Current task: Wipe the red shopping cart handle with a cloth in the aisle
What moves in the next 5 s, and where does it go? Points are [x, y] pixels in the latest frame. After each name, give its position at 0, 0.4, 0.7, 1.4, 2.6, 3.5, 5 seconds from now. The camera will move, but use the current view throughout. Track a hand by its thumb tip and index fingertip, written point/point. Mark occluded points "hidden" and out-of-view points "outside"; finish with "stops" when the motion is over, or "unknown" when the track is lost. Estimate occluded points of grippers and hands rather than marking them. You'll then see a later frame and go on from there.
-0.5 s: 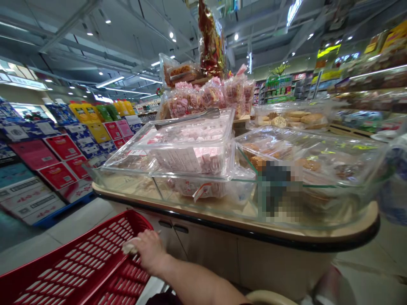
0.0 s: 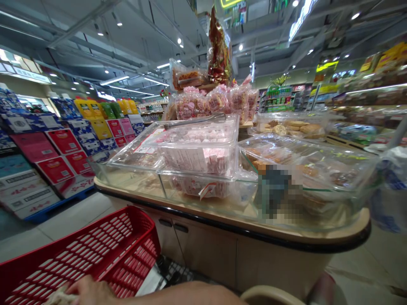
crumpled off-white cloth: [122, 254] [109, 265] [138, 240] [105, 273] [80, 292] [122, 244] [104, 262]

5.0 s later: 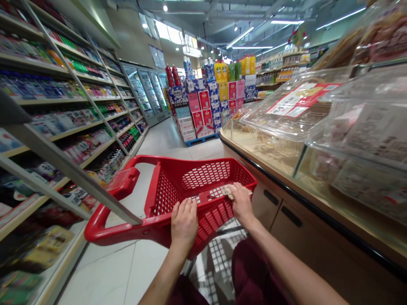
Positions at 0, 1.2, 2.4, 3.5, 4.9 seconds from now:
crumpled off-white cloth: [229, 191] [241, 186] [251, 183] [232, 190] [164, 211]
left hand: [193, 212]/[196, 200] [200, 218]/[200, 201] [202, 220]/[199, 202] [181, 225]/[178, 205] [142, 232]/[133, 211]
right hand: [236, 198]/[228, 186] [243, 195]/[235, 183] [251, 194]/[244, 181] [236, 198]/[228, 186] [162, 219]/[154, 207]

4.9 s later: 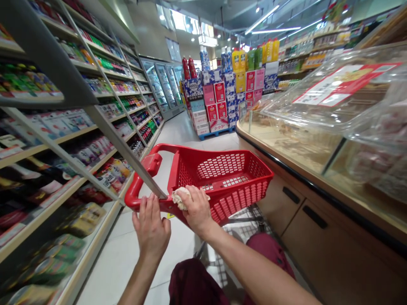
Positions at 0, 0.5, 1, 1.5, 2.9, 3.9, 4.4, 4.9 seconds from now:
crumpled off-white cloth: [183, 197] [212, 188] [244, 184] [264, 183] [214, 224] [228, 193] [242, 211] [254, 194]
left hand: [164, 214]/[157, 194] [198, 204]/[199, 186] [194, 209]/[194, 190] [195, 209]/[194, 190] [185, 217]/[193, 195] [197, 211]/[201, 193] [207, 212]/[209, 193] [214, 211]/[217, 193]
right hand: [181, 204]/[174, 192] [221, 188]/[211, 183] [254, 190]/[244, 178] [264, 194]/[261, 181] [211, 225]/[204, 222] [236, 206]/[225, 199] [250, 212]/[237, 205] [262, 201]/[253, 192]

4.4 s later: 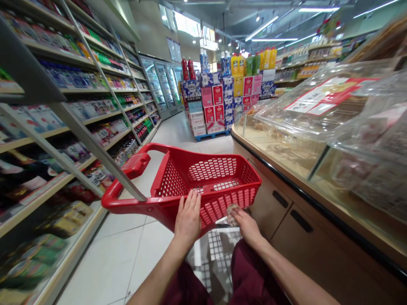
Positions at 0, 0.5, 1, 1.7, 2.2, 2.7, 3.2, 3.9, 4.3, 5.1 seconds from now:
crumpled off-white cloth: [233, 213] [245, 197] [256, 187] [248, 197] [238, 185] [219, 188] [238, 184] [252, 182] [239, 186] [237, 187]
left hand: [196, 213]/[200, 194] [204, 212]/[208, 194] [204, 212]/[208, 194] [203, 214]/[208, 196] [205, 215]/[209, 199] [207, 217]/[210, 201] [209, 215]/[211, 198] [210, 214]/[215, 199] [210, 215]/[215, 198] [211, 216]/[213, 196]
right hand: [240, 214]/[228, 207] [252, 204]/[244, 194] [264, 197]/[256, 188] [257, 190]/[251, 194] [242, 192]/[235, 182] [224, 192]/[216, 183] [248, 191]/[238, 182] [256, 193]/[250, 180] [252, 196]/[244, 184] [251, 198]/[240, 186]

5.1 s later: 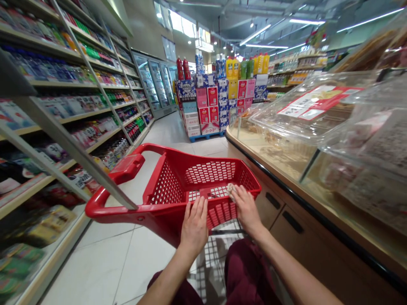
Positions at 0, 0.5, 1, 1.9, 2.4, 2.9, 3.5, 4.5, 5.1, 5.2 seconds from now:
crumpled off-white cloth: [231, 191] [253, 186] [226, 191] [238, 187] [217, 191] [190, 195] [161, 197] [230, 185] [236, 183] [253, 180]
left hand: [206, 220]/[208, 200] [205, 222]/[209, 201] [205, 221]/[208, 200] [198, 221]/[199, 199] [198, 221]/[197, 199] [177, 228]/[180, 206] [123, 240]/[124, 207] [185, 222]/[187, 198] [192, 216]/[195, 194] [192, 216]/[195, 194]
right hand: [245, 202]/[235, 189] [252, 200]/[246, 184] [239, 203]/[230, 188] [240, 202]/[233, 186] [226, 206]/[217, 191] [200, 210]/[188, 195] [175, 210]/[161, 198] [236, 198]/[226, 185] [244, 195]/[233, 184] [255, 191]/[248, 180]

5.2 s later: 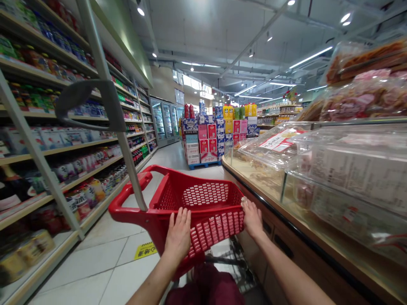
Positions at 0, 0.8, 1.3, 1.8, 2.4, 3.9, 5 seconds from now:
crumpled off-white cloth: [244, 202] [229, 203] [218, 204] [220, 204] [217, 204] [210, 206] [227, 202]
right hand: [246, 212]/[239, 202] [234, 214]/[227, 202] [228, 217]/[217, 204] [226, 219]/[218, 204] [219, 218]/[211, 204] [219, 220]/[209, 205] [236, 214]/[228, 202]

